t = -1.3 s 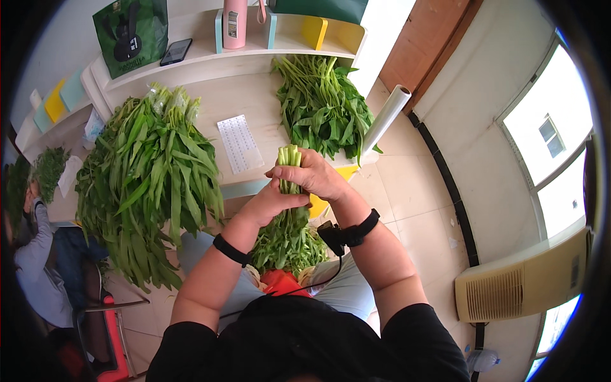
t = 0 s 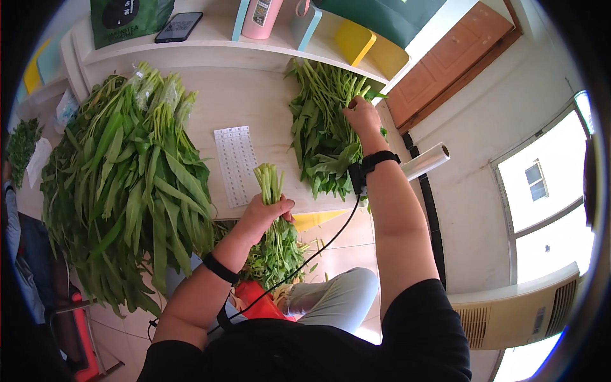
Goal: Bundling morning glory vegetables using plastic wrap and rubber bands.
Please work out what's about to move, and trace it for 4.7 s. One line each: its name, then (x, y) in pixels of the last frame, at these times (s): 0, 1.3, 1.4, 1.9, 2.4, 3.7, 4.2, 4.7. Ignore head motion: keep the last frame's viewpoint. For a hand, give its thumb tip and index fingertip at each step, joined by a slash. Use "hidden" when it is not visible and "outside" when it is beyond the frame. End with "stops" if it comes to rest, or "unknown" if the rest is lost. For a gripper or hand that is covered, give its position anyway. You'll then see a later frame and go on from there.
bunch of morning glory: (274, 215) (292, 226) (292, 227) (282, 234) (290, 241) (275, 271) (266, 244) (276, 248)
single morning glory stalk: (351, 113) (324, 208) (328, 208) (318, 213) (302, 234) hidden hidden hidden
single morning glory stalk: hidden hidden hidden hidden hidden (342, 151) (344, 121) (309, 147)
left hand: (291, 204)/(289, 208) (298, 185)/(302, 185) (298, 189)/(300, 190) (297, 201)/(294, 198) (310, 220)/(316, 204) (295, 267)/(290, 263) (280, 227)/(279, 229) (291, 236)/(289, 236)
right hand: (346, 109)/(352, 109) (318, 217)/(321, 210) (322, 218)/(327, 210) (322, 220)/(324, 194) (309, 229)/(311, 214) (342, 146)/(339, 143) (341, 107)/(350, 89) (306, 147)/(301, 129)

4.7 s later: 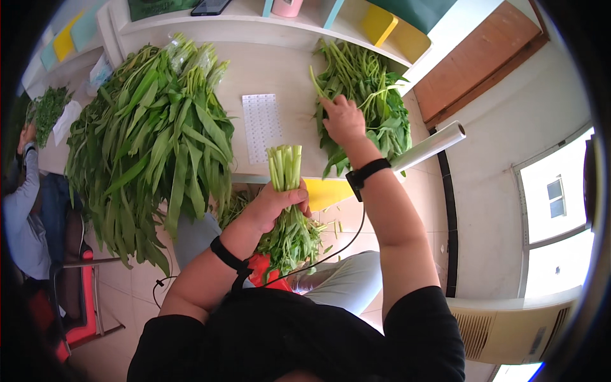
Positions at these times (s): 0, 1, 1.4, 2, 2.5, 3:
bunch of morning glory: (288, 205) (304, 213) (314, 222) (301, 205) (287, 185) (297, 191)
left hand: (304, 193)/(303, 195) (324, 190)/(320, 192) (338, 219)/(341, 212) (319, 173)/(320, 175) (291, 141)/(292, 150) (307, 149)/(305, 159)
right hand: (328, 120)/(324, 102) (319, 178)/(297, 156) (326, 170)/(319, 175) (320, 182)/(313, 166) (429, 377)/(419, 357) (368, 181)/(365, 173)

